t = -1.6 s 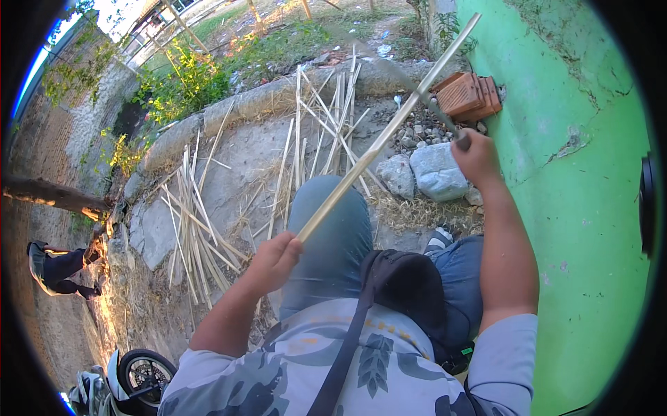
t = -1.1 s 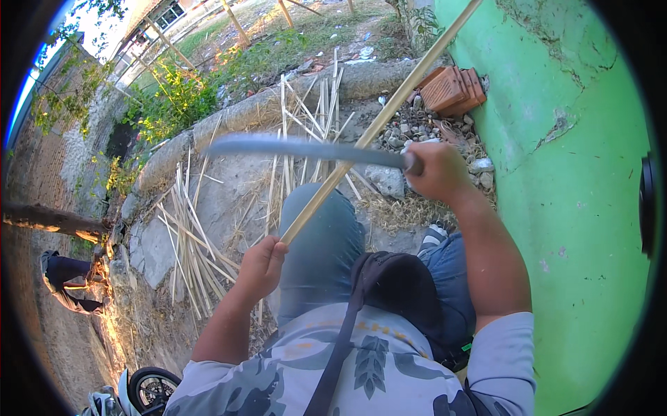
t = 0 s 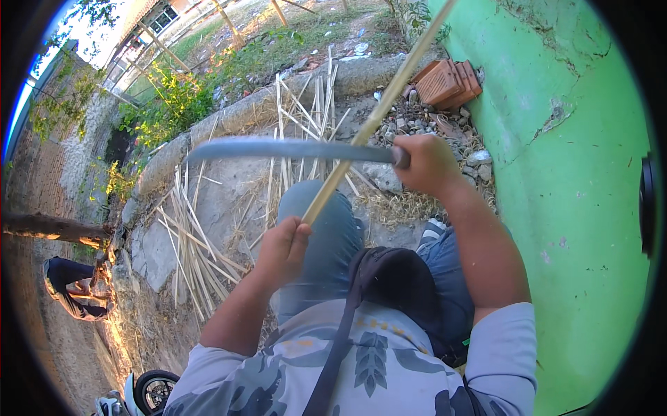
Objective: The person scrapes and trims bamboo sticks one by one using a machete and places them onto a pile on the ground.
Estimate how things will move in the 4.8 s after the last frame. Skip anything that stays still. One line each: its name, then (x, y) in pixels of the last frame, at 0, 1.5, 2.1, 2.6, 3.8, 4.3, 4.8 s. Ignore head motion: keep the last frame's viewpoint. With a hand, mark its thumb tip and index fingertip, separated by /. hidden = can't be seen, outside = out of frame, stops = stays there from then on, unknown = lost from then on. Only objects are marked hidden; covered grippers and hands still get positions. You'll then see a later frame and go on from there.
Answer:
machete: (304, 150) (315, 132) (319, 141) (322, 135) (312, 151) (331, 147) (318, 143)
long bamboo strip: (377, 116) (365, 109) (380, 121) (377, 114) (378, 113) (381, 122) (382, 118)
left hand: (307, 227)/(305, 234) (304, 228)/(304, 233) (308, 237)/(307, 243) (302, 234)/(302, 238) (298, 223)/(293, 233) (300, 217)/(296, 225) (293, 215)/(289, 228)

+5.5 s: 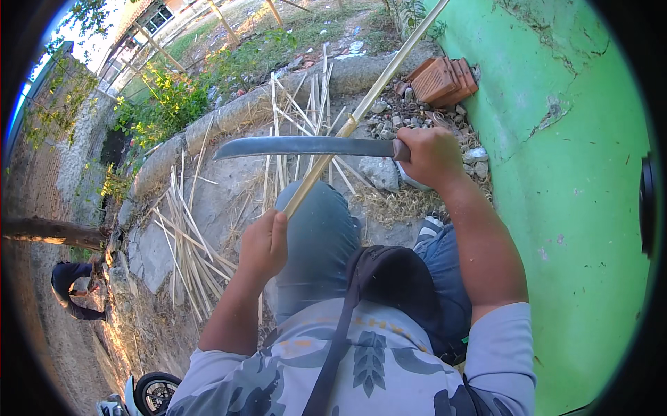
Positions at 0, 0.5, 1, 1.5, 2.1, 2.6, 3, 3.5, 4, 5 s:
machete: (315, 146) (317, 130) (321, 127) (304, 168) (322, 113) (315, 133) (300, 171) (306, 170) (306, 158) (326, 121)
long bamboo strip: (363, 108) (363, 113) (368, 112) (369, 117) (374, 117) (351, 116) (352, 125) (363, 132) (363, 127) (363, 123)
left hand: (287, 215)/(281, 229) (284, 219)/(279, 236) (294, 220)/(286, 237) (292, 224)/(284, 237) (286, 231)/(279, 243) (291, 227)/(280, 238) (299, 234)/(294, 246) (302, 237)/(296, 247) (303, 236)/(296, 246) (304, 240)/(298, 251)
right hand: (401, 149)/(407, 144) (401, 150)/(403, 143) (402, 146)/(404, 140) (387, 161)/(389, 156) (408, 140)/(413, 137) (394, 157)/(399, 150) (382, 169)/(386, 166) (384, 169)/(385, 164) (389, 162)/(390, 158) (398, 148)/(403, 146)

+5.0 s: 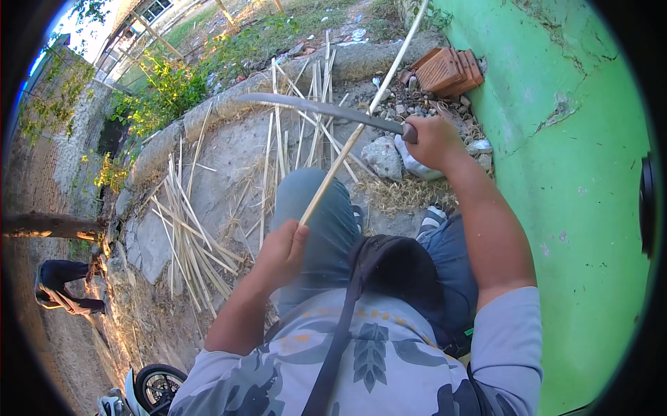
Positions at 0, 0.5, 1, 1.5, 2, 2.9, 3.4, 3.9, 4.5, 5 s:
machete: (331, 109) (334, 113) (321, 142) (309, 161) (318, 143) (322, 149) (328, 133) (330, 131) (329, 137) (354, 102)
long bamboo strip: (370, 112) (371, 114) (358, 129) (353, 129) (351, 146) (347, 165) (344, 165) (332, 171) (331, 173) (322, 171)
left hand: (308, 232)/(301, 243) (306, 234)/(300, 247) (291, 252)/(286, 263) (281, 259)/(278, 269) (269, 272)/(267, 282) (247, 290)/(247, 298) (240, 292)/(240, 301) (219, 303)/(221, 317) (207, 306)/(211, 319) (195, 312)/(201, 325)
right hand: (404, 139)/(409, 137) (409, 137)/(413, 134) (399, 147)/(401, 141) (399, 146)/(402, 140) (404, 139)/(409, 136) (407, 138)/(413, 136) (416, 134)/(421, 130) (417, 133)/(419, 128) (418, 130)/(423, 130) (433, 124)/(436, 121)

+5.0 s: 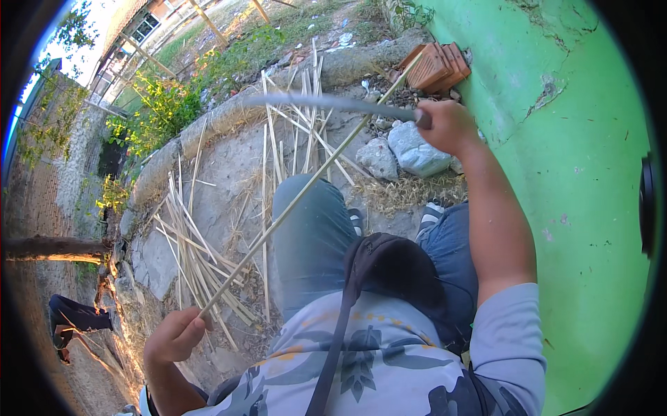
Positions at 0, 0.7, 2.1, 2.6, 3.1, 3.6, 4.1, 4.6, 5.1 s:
machete: (342, 104) (354, 103) (480, 76) (469, 70) (483, 76) (498, 83) (488, 81) (443, 63) (389, 71)
long bamboo strip: (318, 175) (305, 185) (224, 165) (193, 176) stops
long bamboo strip: hidden hidden (303, 148) (303, 148) (303, 148) (303, 148) (303, 148) (295, 151) (275, 151)
left hand: (200, 319)/(207, 332) (177, 334)/(185, 348) (193, 290)/(196, 296) (190, 293)/(188, 299) (259, 252)/(253, 254) (299, 249)/(287, 250) (309, 249)/(304, 251) (289, 241)/(289, 244) (269, 244)/(271, 247)
right hand: (422, 119)/(425, 115) (435, 118)/(435, 112) (476, 116)/(480, 121) (473, 117)/(476, 120) (481, 120)/(486, 122) (489, 118)/(494, 121) (483, 117)/(488, 119) (454, 113)/(461, 114) (428, 123)/(434, 121)

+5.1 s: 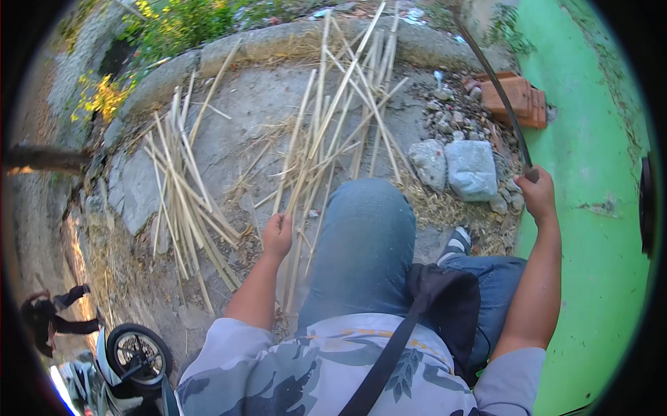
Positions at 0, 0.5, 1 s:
machete: (508, 104) (517, 108) (524, 118)
long bamboo strip: (329, 112) (178, 143) (178, 157)
left hand: (286, 218)/(286, 219) (191, 245)/(182, 246) (288, 240)/(274, 234)

